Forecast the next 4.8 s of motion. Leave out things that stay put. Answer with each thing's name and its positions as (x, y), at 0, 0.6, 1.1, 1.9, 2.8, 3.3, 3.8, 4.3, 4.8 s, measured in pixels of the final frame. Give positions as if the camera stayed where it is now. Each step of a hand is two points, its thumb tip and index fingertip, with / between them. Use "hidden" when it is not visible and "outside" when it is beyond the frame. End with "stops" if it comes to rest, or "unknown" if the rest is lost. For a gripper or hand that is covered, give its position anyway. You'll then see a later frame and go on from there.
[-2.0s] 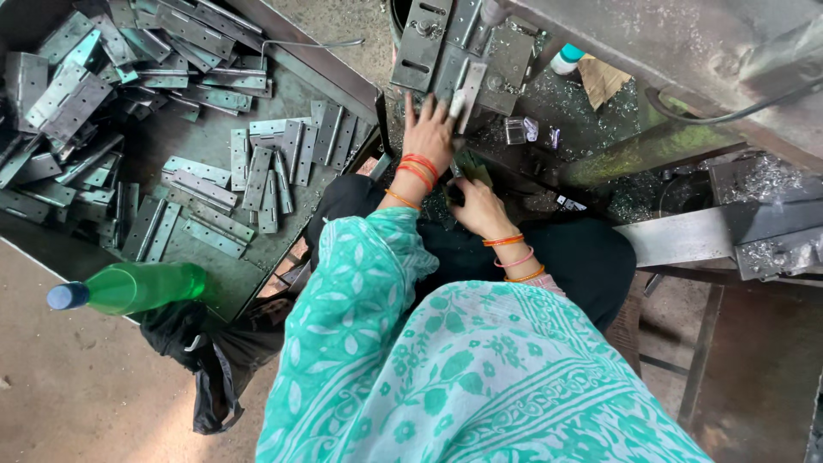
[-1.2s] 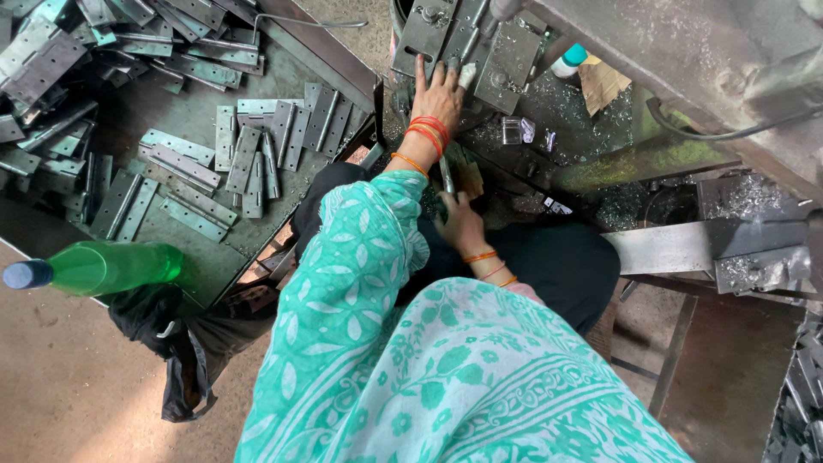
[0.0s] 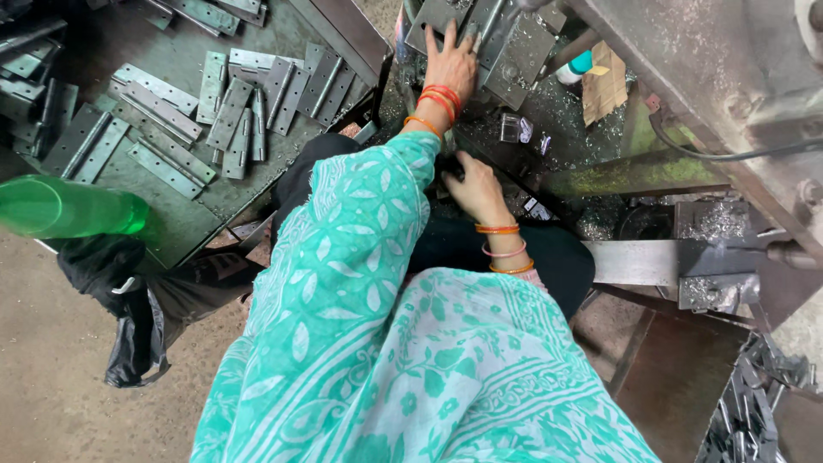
black-knobbed machine lever: (453, 167) (444, 189) (446, 183) (449, 174) (447, 147) (460, 168) (435, 193) (447, 173) (447, 176)
steel butt hinge: (490, 23) (494, 21) (496, 18) (469, 62) (488, 68) (479, 41) (479, 44) (487, 24) (486, 31)
left hand: (478, 53)/(481, 25) (484, 52)/(483, 26) (491, 28)/(488, 21) (444, 98)/(445, 81) (454, 49)/(443, 16) (457, 77)/(457, 64) (455, 85)/(457, 70) (470, 55)/(469, 42) (473, 56)/(474, 47)
right hand: (444, 177)/(453, 158) (435, 196)/(441, 170) (413, 202)/(430, 179) (439, 182)/(448, 162) (506, 98)/(515, 75) (450, 169)/(460, 143) (426, 201)/(429, 179) (436, 185)/(446, 163) (440, 185)/(447, 165)

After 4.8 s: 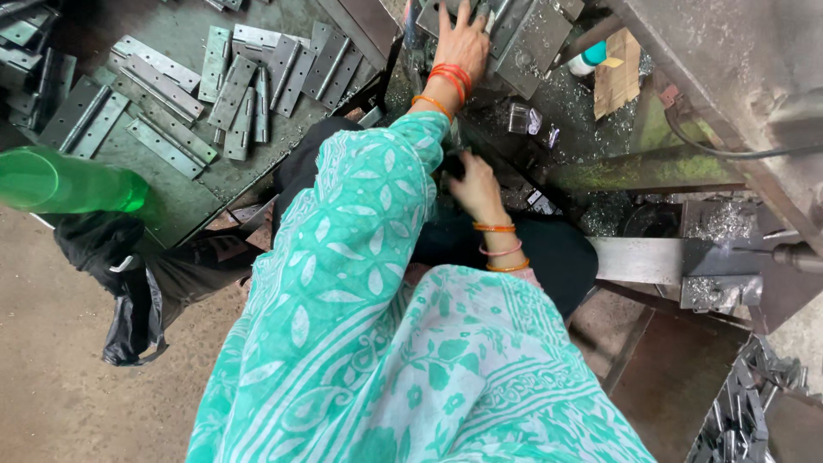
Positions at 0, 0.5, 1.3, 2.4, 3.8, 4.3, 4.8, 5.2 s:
black-knobbed machine lever: (454, 166) hidden hidden (457, 156) (444, 176) (453, 163) (438, 184) (448, 170)
steel butt hinge: (502, 15) (501, 26) hidden outside hidden hidden hidden hidden
steel butt hinge: (333, 69) (333, 69) (333, 69) (310, 67) (490, 29) (492, 24) (494, 17) (505, 11)
right hand: (446, 174)/(454, 154) (424, 191)/(440, 167) (423, 188)/(442, 162) (447, 161)/(452, 145) (432, 181)/(440, 158) (445, 174)/(455, 150) (429, 191)/(439, 166) (429, 184)/(444, 155)

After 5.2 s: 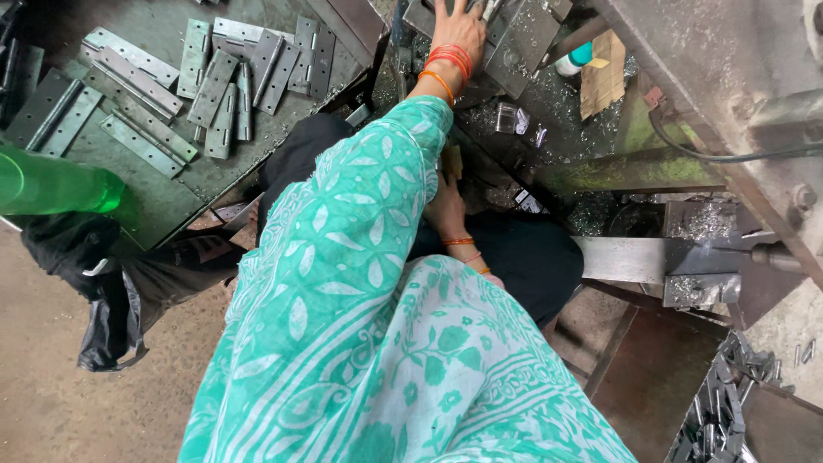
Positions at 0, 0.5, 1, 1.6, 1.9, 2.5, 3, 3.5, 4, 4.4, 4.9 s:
black-knobbed machine lever: (438, 170) (449, 153) (446, 158) (443, 164) (465, 146) (439, 134) (451, 156) (435, 176) (429, 189) (442, 166) (440, 165)
steel butt hinge: (495, 10) (495, 6) outside (464, 51) (473, 66) (490, 54) (477, 30) (480, 26) (489, 3) outside (497, 4)
left hand: (482, 27)/(484, 18) (481, 25)/(481, 19) (481, 19)/(484, 9) (440, 89)/(439, 76) (449, 81)/(451, 64) (454, 37)/(442, 5) (453, 74)/(463, 38) (463, 65)/(467, 33) (473, 37)/(474, 13) (480, 22)/(481, 15) (479, 34)/(474, 25)
right hand: (419, 184)/(435, 155) (438, 164)/(449, 145) (413, 187)/(427, 162) (433, 170)/(441, 152) (458, 144)/(468, 126) (502, 82)/(508, 73) (447, 154)/(454, 134) (427, 183)/(434, 160) (413, 193)/(426, 167) (431, 177)/(442, 153) (432, 177)/(444, 152)

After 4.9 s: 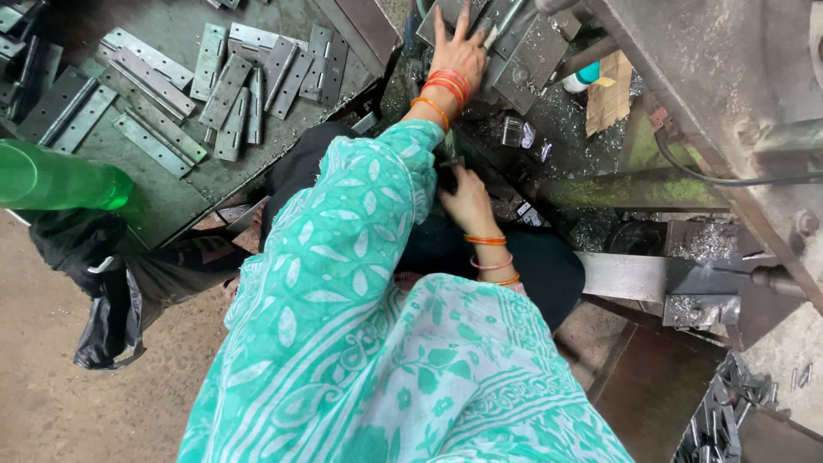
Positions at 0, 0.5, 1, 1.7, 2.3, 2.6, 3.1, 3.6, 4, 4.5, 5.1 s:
black-knobbed machine lever: (446, 177) (448, 173) (449, 169) (447, 167) (441, 172) (440, 171) (439, 174) (434, 187) (441, 182) (429, 192) (441, 181)
steel butt hinge: (225, 91) (225, 91) (225, 91) (203, 58) (208, 45) (394, 33) (493, 44) (496, 33) (499, 30) (501, 28) (512, 9)
left hand: (489, 52)/(485, 42) (496, 31)/(497, 24) (350, 67)/(342, 38) (223, 79)/(206, 61) (198, 45)/(155, 8) (373, 27)/outside (465, 94)/(459, 66) (452, 83)/(463, 60) (471, 82)/(465, 64) (484, 57)/(483, 36) (493, 42)/(490, 38)
right hand: (438, 189)/(450, 165) (414, 196)/(430, 171) (440, 175)/(446, 156) (438, 174)/(444, 156) (433, 181)/(440, 162) (433, 181)/(441, 159) (431, 186)/(441, 161) (427, 193)/(437, 171) (436, 192)/(443, 168) (423, 199)/(429, 178) (436, 191)/(446, 166)

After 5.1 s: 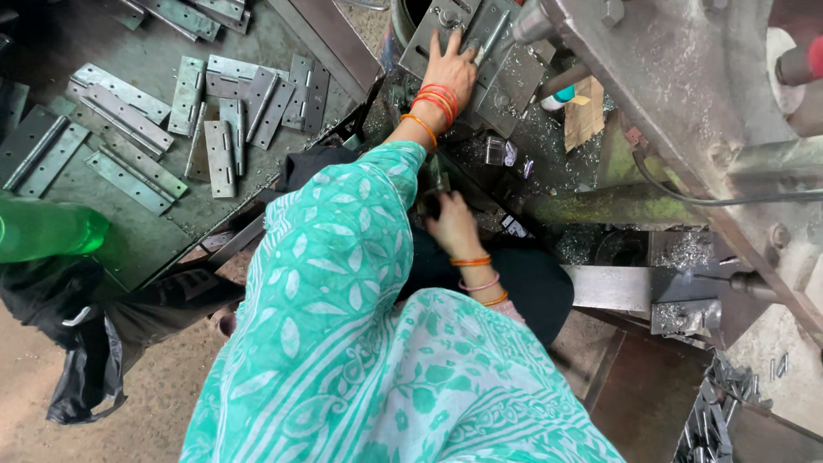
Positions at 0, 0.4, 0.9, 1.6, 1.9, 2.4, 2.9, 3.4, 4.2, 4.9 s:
black-knobbed machine lever: (431, 206) (425, 214) (418, 219) (434, 190) (434, 192) (437, 173) (437, 173) (419, 218) stops
steel butt hinge: (491, 39) (486, 49) (494, 35) (463, 76) (460, 85) (481, 111) (466, 81) (469, 71) (478, 56) (480, 57)
left hand: (474, 70)/(471, 66) (464, 90)/(462, 78) (478, 65)/(474, 45) (437, 123)/(431, 116) (442, 118)/(441, 105) (454, 84)/(450, 69) (446, 103)/(445, 70) (445, 114)/(450, 86) (458, 91)/(455, 79) (465, 95)/(458, 86)
right hand: (426, 215)/(434, 190) (421, 223)/(425, 199) (409, 222)/(415, 201) (425, 201)/(435, 182) (425, 200)/(437, 181) (480, 148)/(499, 131) (456, 137)/(459, 121) (416, 223)/(424, 196) (412, 230)/(418, 205) (418, 225)/(423, 201)

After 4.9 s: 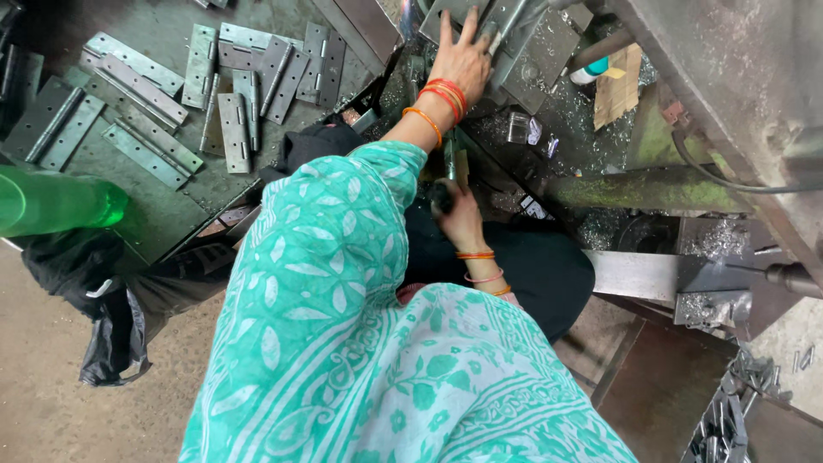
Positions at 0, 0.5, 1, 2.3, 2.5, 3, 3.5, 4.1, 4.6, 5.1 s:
black-knobbed machine lever: (441, 197) (438, 200) (464, 170) (456, 176) (455, 177) (452, 179) (443, 196) (460, 172) (451, 188) (437, 199)
steel butt hinge: (509, 23) (517, 11) outside outside outside hidden hidden hidden hidden hidden
steel butt hinge: (234, 132) (234, 132) (234, 132) (328, 8) (488, 46) (512, 17) (512, 20) (508, 24) (509, 18) (517, 16)
left hand: (491, 65)/(484, 55) (500, 41)/(495, 31) unknown
right hand: (436, 204)/(442, 179) (426, 203)/(435, 179) (453, 178)/(459, 158) (447, 182)/(453, 163) (447, 183)/(455, 163) (444, 186)/(452, 169) (435, 202)/(441, 180) (453, 187)/(464, 162) (445, 197)/(451, 171) (429, 208)/(435, 185)

